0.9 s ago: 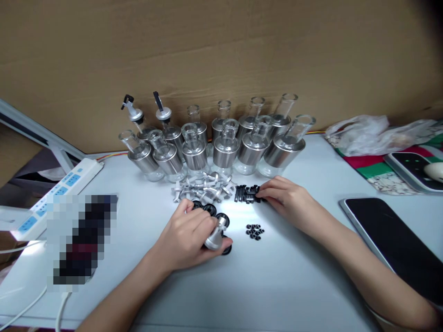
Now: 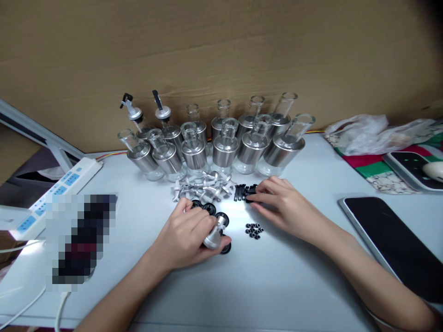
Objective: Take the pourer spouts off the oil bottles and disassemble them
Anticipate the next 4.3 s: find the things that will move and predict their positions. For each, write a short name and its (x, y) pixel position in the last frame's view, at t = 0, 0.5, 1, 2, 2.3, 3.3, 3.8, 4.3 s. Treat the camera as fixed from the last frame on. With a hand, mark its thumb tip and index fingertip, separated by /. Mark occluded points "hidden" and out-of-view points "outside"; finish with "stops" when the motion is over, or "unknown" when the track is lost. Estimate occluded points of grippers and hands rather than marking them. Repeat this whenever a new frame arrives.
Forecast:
left hand: (229, 233)/(210, 235) (230, 234)/(212, 235) (229, 233)/(212, 235) (229, 234)/(213, 235) (229, 234)/(214, 235) (228, 233)/(213, 232) (235, 248)/(208, 241) (238, 266)/(206, 246)
right hand: (253, 204)/(246, 201) (241, 214)/(236, 200) (262, 195)/(255, 192) (244, 211)/(237, 196) (243, 212)/(239, 197) (246, 214)/(243, 200) (274, 192)/(261, 188) (254, 207)/(248, 207)

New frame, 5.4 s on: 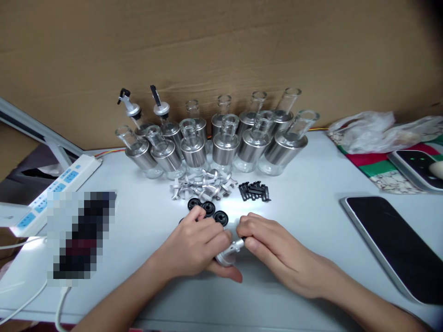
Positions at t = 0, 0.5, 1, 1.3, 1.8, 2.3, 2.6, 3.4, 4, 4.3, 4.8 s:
silver pourer spout body: (228, 254) (222, 242) (219, 238) (218, 238) (218, 238) (218, 240) (218, 237) (234, 235) (232, 225) (235, 227) (230, 231)
black ribbed spout stopper: hidden hidden hidden hidden hidden hidden hidden (247, 237) (245, 224) (247, 225) (245, 232)
small black spout cap: (243, 240) (253, 206) (257, 204) (258, 214) (254, 221) (253, 223) (253, 223) hidden hidden hidden hidden
left hand: (250, 281)/(223, 244) (241, 260)/(220, 232) (237, 253)/(216, 229) (239, 254)/(215, 230) (238, 256)/(214, 233) (238, 266)/(206, 240) (236, 261)/(205, 238) (226, 237)/(230, 225) (226, 227)/(225, 218) (231, 231)/(228, 219) (224, 230)/(219, 226)
right hand: (244, 238)/(241, 253) (256, 205)/(250, 214) (259, 202)/(255, 205) (258, 210)/(254, 217) (255, 215)/(250, 223) (256, 216)/(249, 224) (255, 212)/(249, 219) (243, 225)/(229, 232) (240, 227)/(234, 216) (242, 226)/(244, 228) (240, 237)/(243, 237)

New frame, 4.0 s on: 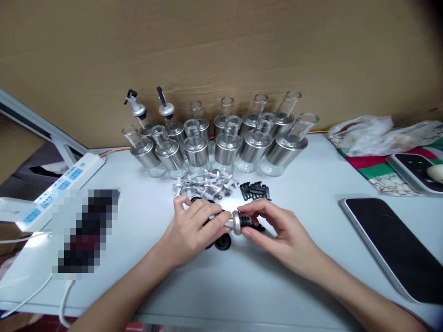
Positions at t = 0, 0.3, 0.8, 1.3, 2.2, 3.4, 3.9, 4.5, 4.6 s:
silver pourer spout body: (234, 222) (236, 224) (232, 227) (227, 224) (176, 172) (196, 195) hidden hidden hidden
black ribbed spout stopper: (246, 221) (248, 223) (246, 229) (238, 226) (224, 217) hidden (208, 212) stops
left hand: (228, 223)/(227, 216) (233, 227)/(230, 217) (226, 226)/(221, 223) (221, 217)/(215, 229) (169, 177)/(172, 172) (197, 198)/(202, 187) (189, 190)/(194, 176) (160, 114)/(145, 91) (168, 110)/(158, 88)
right hand: (242, 224)/(236, 214) (243, 223)/(245, 225) (241, 233)/(245, 234) (242, 236)/(240, 244) (234, 224)/(224, 221) (208, 193)/(205, 194) (211, 180)/(201, 175) (231, 193)/(229, 202) (229, 195)/(229, 203)

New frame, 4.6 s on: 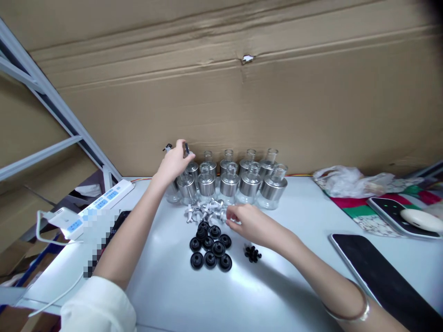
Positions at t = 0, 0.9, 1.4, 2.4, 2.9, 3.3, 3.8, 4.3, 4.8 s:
glass oil bottle with steel sleeve: (192, 170) (234, 195) (245, 221) (229, 209) (180, 179) (187, 177) (189, 180) (187, 183) (187, 183)
silver pourer spout body: (188, 154) (239, 164) (261, 176) (310, 153) (358, 142) (348, 142) (314, 149) (232, 191) (225, 194)
black spout lever: (186, 148) (236, 142) (261, 162) (326, 149) (372, 141) (361, 137) (328, 140) (226, 183) (228, 185)
left hand: (192, 155)/(187, 143) (235, 143)/(219, 143) (271, 234)/(257, 198) (251, 225)/(241, 194) (192, 174)/(182, 164) (193, 177)/(183, 165) (195, 187)/(190, 169) (229, 202)/(227, 182) (221, 199)/(221, 201)
right hand: (232, 218)/(231, 225) (223, 177)/(230, 155) (233, 176)/(245, 181) (296, 138)/(289, 151) (344, 124)/(326, 143) (328, 127)/(319, 145) (288, 142)/(287, 154) (220, 195)/(238, 190) (225, 188)/(234, 191)

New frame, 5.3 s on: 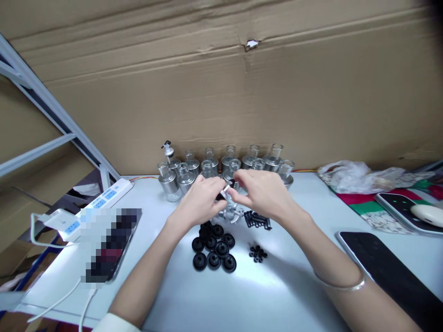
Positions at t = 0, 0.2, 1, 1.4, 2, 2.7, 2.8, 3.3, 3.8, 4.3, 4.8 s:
silver pourer spout body: (225, 193) (227, 193) (223, 191) (218, 212) (216, 239) (219, 241) stops
black spout lever: (230, 184) (231, 184) (243, 182) (250, 202) (265, 219) (262, 223) (262, 223) (260, 225) (262, 222) hidden hidden
left hand: (222, 196)/(223, 198) (224, 198)/(224, 201) (225, 194)/(221, 195) (224, 209)/(224, 205) (222, 237)/(218, 232) (222, 239)/(221, 234) (222, 239)/(222, 234) (224, 239)/(221, 233) (224, 241)/(221, 234) (225, 242)/(222, 234) (226, 245)/(222, 235)
right hand: (228, 186)/(236, 186) (230, 185)/(235, 188) (242, 171)/(240, 191) (256, 198)/(255, 203) (268, 216)/(262, 220) (269, 217)/(263, 222) (266, 219)/(261, 225) (263, 223)/(262, 225) (264, 217)/(262, 224) (276, 218)/(272, 222) (273, 221)/(263, 206)

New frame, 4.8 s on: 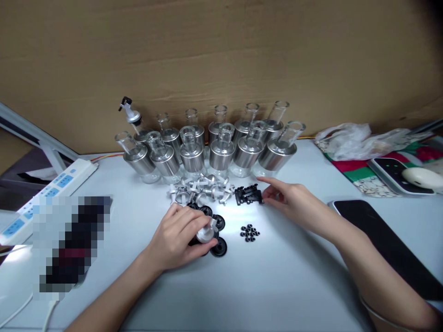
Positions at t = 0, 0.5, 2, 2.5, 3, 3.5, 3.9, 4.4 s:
silver pourer spout body: (206, 232) (206, 232) (215, 237) (209, 229) stops
small black spout cap: hidden hidden (262, 209) (255, 216) (252, 224) hidden hidden hidden
left hand: (215, 236)/(210, 224) (214, 236)/(210, 225) (224, 253)/(220, 228) (215, 244)/(213, 220) (214, 241)/(211, 219) stops
right hand: (267, 197)/(255, 180) (259, 197)/(251, 192) (256, 204)/(269, 227) (258, 214)/(253, 220) (256, 220)/(246, 226) (256, 220)/(238, 227) (258, 225)/(240, 234) (261, 229)/(238, 238)

